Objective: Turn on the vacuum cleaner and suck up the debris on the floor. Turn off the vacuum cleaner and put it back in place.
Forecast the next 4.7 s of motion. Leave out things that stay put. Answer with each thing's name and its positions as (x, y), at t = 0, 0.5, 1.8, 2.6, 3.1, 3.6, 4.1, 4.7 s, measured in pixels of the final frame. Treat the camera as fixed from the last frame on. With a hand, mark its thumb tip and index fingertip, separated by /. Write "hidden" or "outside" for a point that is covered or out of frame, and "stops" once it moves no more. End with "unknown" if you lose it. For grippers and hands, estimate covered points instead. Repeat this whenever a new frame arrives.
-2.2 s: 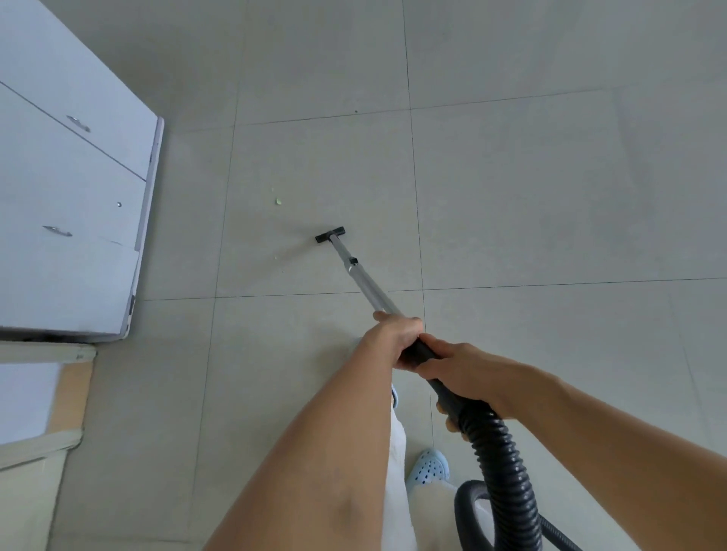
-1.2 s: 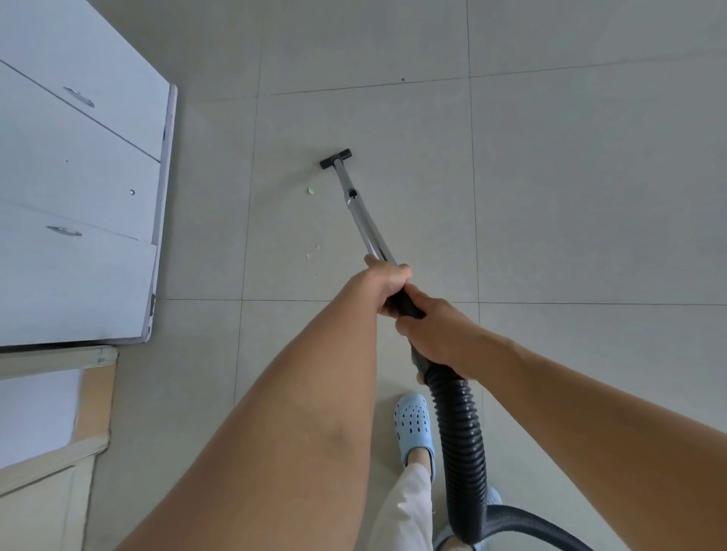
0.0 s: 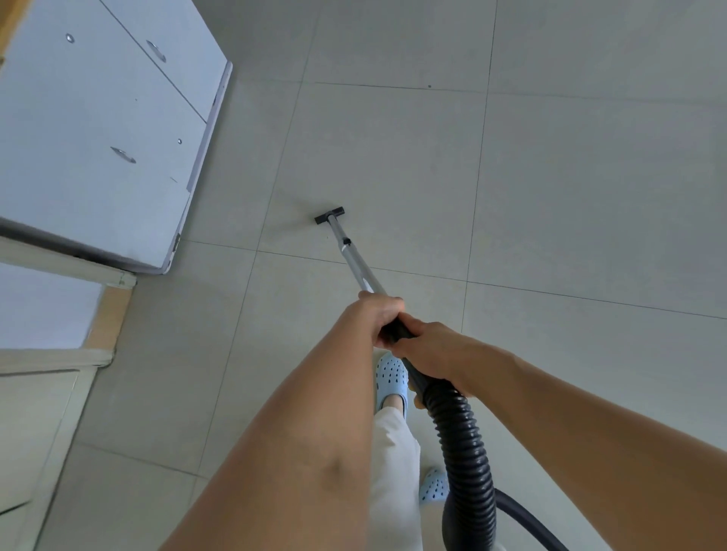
metal vacuum wand with black nozzle and hose: (370, 284) (409, 399) (385, 443) outside outside outside outside outside
left hand: (397, 312)/(376, 303) (446, 427)/(432, 415) (411, 469)/(408, 462) outside outside outside outside outside
right hand: (396, 351)/(389, 321) (465, 519)/(444, 468) outside/(404, 515) outside outside outside outside outside

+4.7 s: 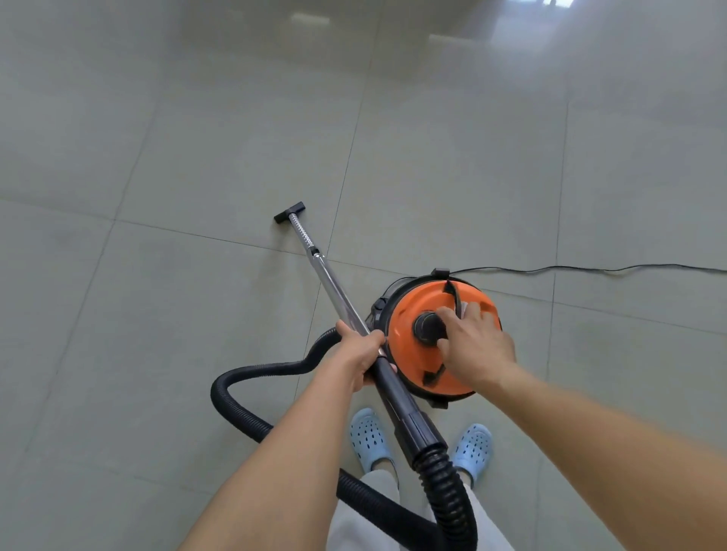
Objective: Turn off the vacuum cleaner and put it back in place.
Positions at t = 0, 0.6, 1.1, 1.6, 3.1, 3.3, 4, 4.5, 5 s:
metal vacuum wand with black nozzle and hose: (350, 316) (379, 320) (408, 332) (437, 336) (654, 288) (677, 264) outside outside outside
orange and black vacuum cleaner canister: (437, 337) (437, 337) (437, 337) (504, 347) (692, 292) outside outside outside outside
left hand: (383, 339)/(351, 324) (413, 343)/(377, 326) (443, 354)/(405, 338) (478, 365)/(432, 342) (700, 319)/(644, 302) (721, 296)/(677, 284) outside outside outside
right hand: (443, 335)/(444, 312) (472, 339)/(480, 322) (517, 361)/(560, 340) (531, 353)/(532, 358) outside outside outside outside outside

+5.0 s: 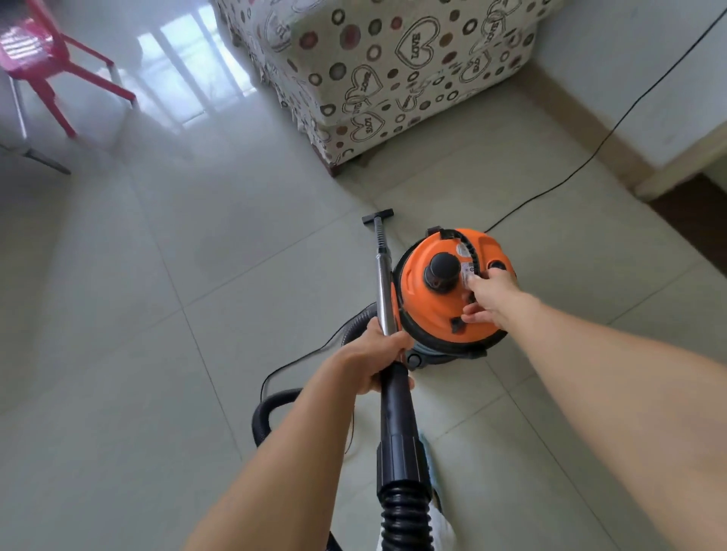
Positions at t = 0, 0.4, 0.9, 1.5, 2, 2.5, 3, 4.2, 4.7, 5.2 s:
metal vacuum wand with black nozzle and hose: (386, 309) (438, 219) (497, 122) (536, 37) outside outside outside outside outside outside
orange and black vacuum cleaner canister: (452, 293) (487, 226) (530, 153) (565, 107) (581, 98) (580, 82) (596, 100) stops
left hand: (411, 344)/(399, 330) (461, 243)/(447, 238) (518, 141)/(501, 143) (545, 55)/(534, 53) outside/(540, 3) outside outside outside outside outside
right hand: (466, 272)/(472, 277) (513, 194)/(515, 200) (561, 104)/(568, 113) (608, 52)/(606, 71) (621, 36)/(616, 59) (614, 17)/(603, 31) outside outside outside outside

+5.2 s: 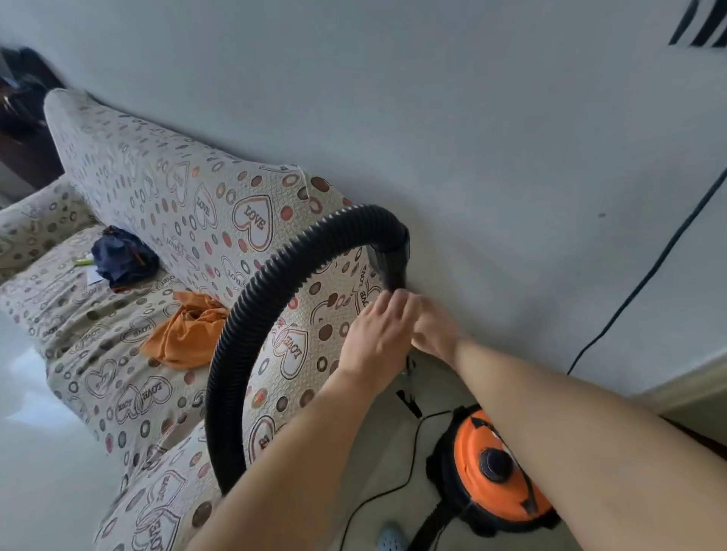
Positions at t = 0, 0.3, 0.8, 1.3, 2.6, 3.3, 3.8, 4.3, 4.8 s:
metal vacuum wand with black nozzle and hose: (398, 298) (406, 303) (407, 293) (405, 295) (411, 281) (420, 273) (413, 282) (419, 263) (431, 255)
orange and black vacuum cleaner canister: (494, 471) (494, 471) (494, 471) (494, 471) (466, 425) (447, 392) (452, 392) (457, 399) (469, 395)
left hand: (394, 331)/(413, 317) (394, 320)/(389, 299) (414, 314)/(408, 300) (411, 313)/(409, 305) (429, 302)/(417, 295) (439, 291)/(426, 289) (434, 299)/(419, 294) (435, 289)/(423, 280) (443, 282)/(430, 277)
right hand: (402, 322)/(389, 317) (393, 312)/(396, 308) (396, 296)/(403, 297) (401, 307)/(405, 296) (465, 390)/(467, 395) (447, 365)/(452, 362) (462, 376)/(459, 377) (465, 377)/(463, 384) (477, 377)/(472, 380)

